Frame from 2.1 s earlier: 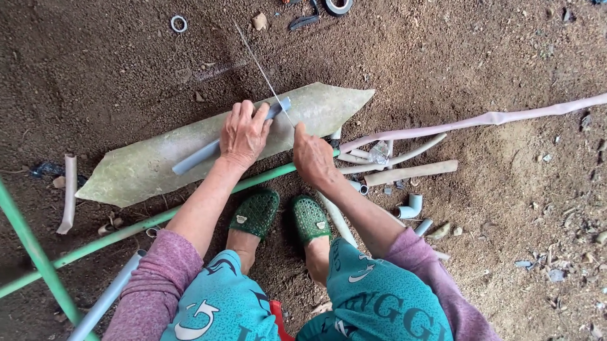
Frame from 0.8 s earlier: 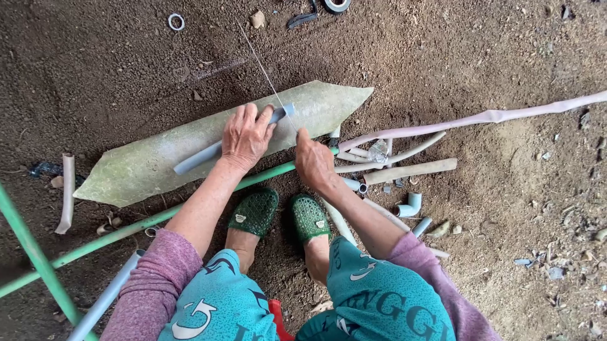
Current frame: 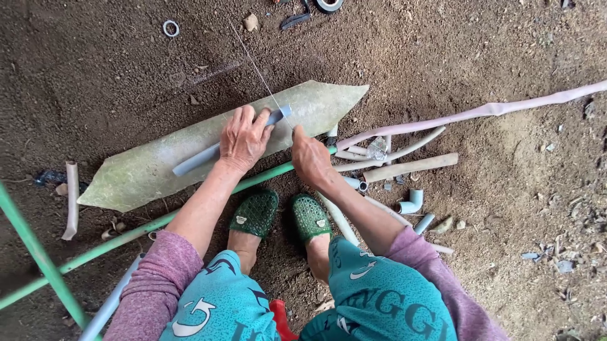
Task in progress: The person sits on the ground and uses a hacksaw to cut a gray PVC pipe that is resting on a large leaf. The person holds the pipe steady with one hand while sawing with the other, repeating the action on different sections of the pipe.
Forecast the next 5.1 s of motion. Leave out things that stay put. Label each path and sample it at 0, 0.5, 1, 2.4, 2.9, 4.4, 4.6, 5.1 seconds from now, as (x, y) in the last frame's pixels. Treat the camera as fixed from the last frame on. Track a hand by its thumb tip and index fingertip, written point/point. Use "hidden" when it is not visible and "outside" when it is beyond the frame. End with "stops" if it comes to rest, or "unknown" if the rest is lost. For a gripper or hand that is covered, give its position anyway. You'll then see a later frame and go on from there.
hacksaw blade: (263, 78) (268, 85) (273, 93) (275, 101) (273, 95) (281, 96) (278, 96) (276, 95)
right hand: (300, 141)/(295, 143) (303, 146)/(299, 147) (308, 155)/(304, 156) (299, 161)/(304, 159) (303, 155)/(303, 156) (303, 157)/(308, 158) (301, 158)/(306, 157) (298, 157)/(304, 154)

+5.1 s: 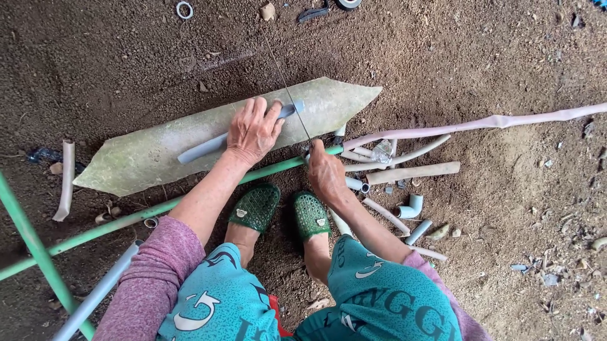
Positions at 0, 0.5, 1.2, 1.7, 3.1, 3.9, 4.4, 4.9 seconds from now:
hacksaw blade: (287, 90) (286, 88) (286, 87) (286, 90) (281, 78) (295, 110) stops
right hand: (305, 154)/(311, 152) (309, 151)/(308, 152) (314, 150)/(308, 149) (314, 154)/(310, 153) (312, 144)/(306, 142) (321, 174)/(315, 171) (320, 174)/(315, 172) (317, 168)/(311, 166)

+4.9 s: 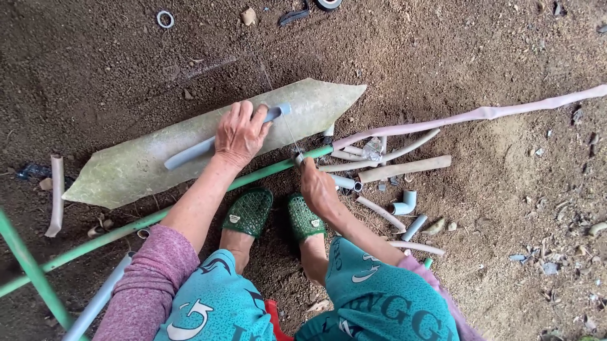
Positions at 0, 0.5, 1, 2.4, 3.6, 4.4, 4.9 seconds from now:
hacksaw blade: (281, 110) (277, 98) (275, 90) (271, 81) (266, 75) (281, 105) (271, 87)
left hand: (268, 119)/(262, 107) (268, 118)/(262, 107) (268, 119)/(263, 106) (272, 121)/(260, 122) (273, 118)/(261, 113) stops
right hand: (308, 169)/(302, 167) (305, 160)/(300, 159) (301, 154)/(297, 153) (296, 145)/(294, 143) (296, 139)/(295, 141) (298, 160)/(305, 165) (301, 150)/(299, 151)

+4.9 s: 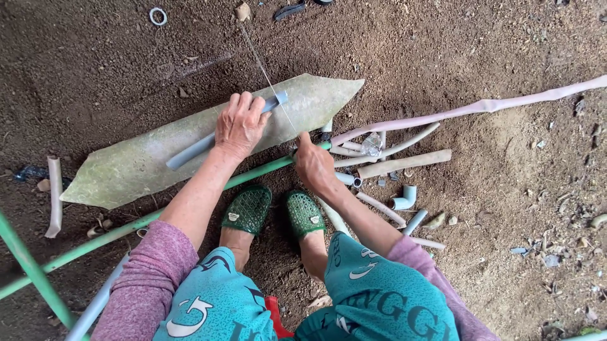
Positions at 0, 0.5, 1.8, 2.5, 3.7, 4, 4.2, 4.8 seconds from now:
short gray PVC pipe: (227, 132) (227, 131) (226, 132) (227, 134) (233, 146) (221, 135) (186, 156) (83, 110)
hacksaw blade: (269, 82) (258, 63) (264, 75) (277, 98) (449, 112) (533, 128) (552, 114) (451, 94)
left hand: (267, 112)/(257, 108) (272, 115)/(256, 113) (266, 115)/(259, 111) (267, 115)/(260, 112) (247, 115)/(256, 127) (239, 127)/(240, 132) (201, 147)/(204, 142) (123, 80)/(119, 66)
right hand: (300, 145)/(298, 147) (297, 134)/(293, 136) (294, 136)/(293, 137) (296, 160)/(299, 162) (429, 184)/(420, 187) (490, 208)/(475, 208) (499, 197)/(483, 196) (428, 165)/(416, 170)

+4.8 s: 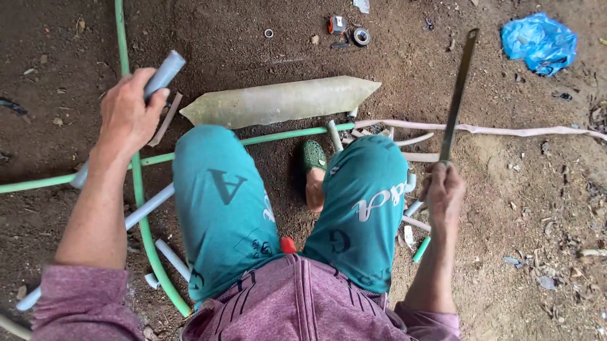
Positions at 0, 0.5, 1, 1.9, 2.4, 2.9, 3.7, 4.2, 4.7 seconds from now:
short gray PVC pipe: (128, 118) (215, 110) (252, 127) stops
hacksaw blade: (459, 97) (358, 110) (300, 72) (278, 68) (283, 78) (288, 86) (283, 76) (277, 69) (277, 72)
left hand: (161, 92)/(158, 80) (252, 101)/(250, 92) (281, 113)/(282, 100) (286, 118)/(284, 100) (288, 116)/(282, 100) stops
right hand: (439, 165)/(427, 170) (361, 162)/(355, 168) (318, 126)/(317, 132) (304, 121)/(307, 124) (306, 126)/(308, 132) (314, 133)/(312, 140) (310, 124)/(306, 131) stops

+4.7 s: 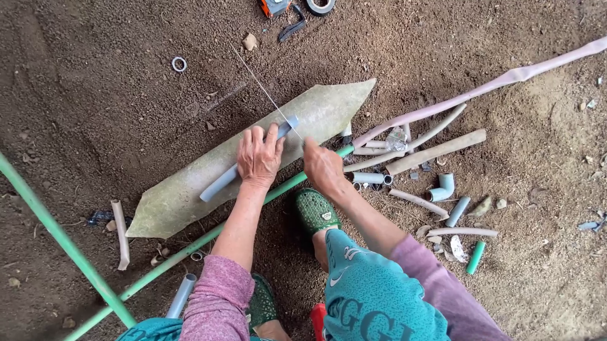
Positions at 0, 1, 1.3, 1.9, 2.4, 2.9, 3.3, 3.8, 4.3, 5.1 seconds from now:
hacksaw blade: (267, 95) (282, 112) (292, 124) (313, 143) (316, 143) (316, 144) (305, 131) (302, 128) (296, 121) (311, 139)
right hand: (310, 147)/(307, 153) (323, 162)/(319, 166) (334, 176)/(328, 178) (346, 197)/(345, 200) (343, 199)/(345, 200) (348, 196)/(347, 199) (339, 184)/(337, 186) (334, 180)/(329, 180) (329, 171)/(324, 172) (350, 192)/(347, 194)

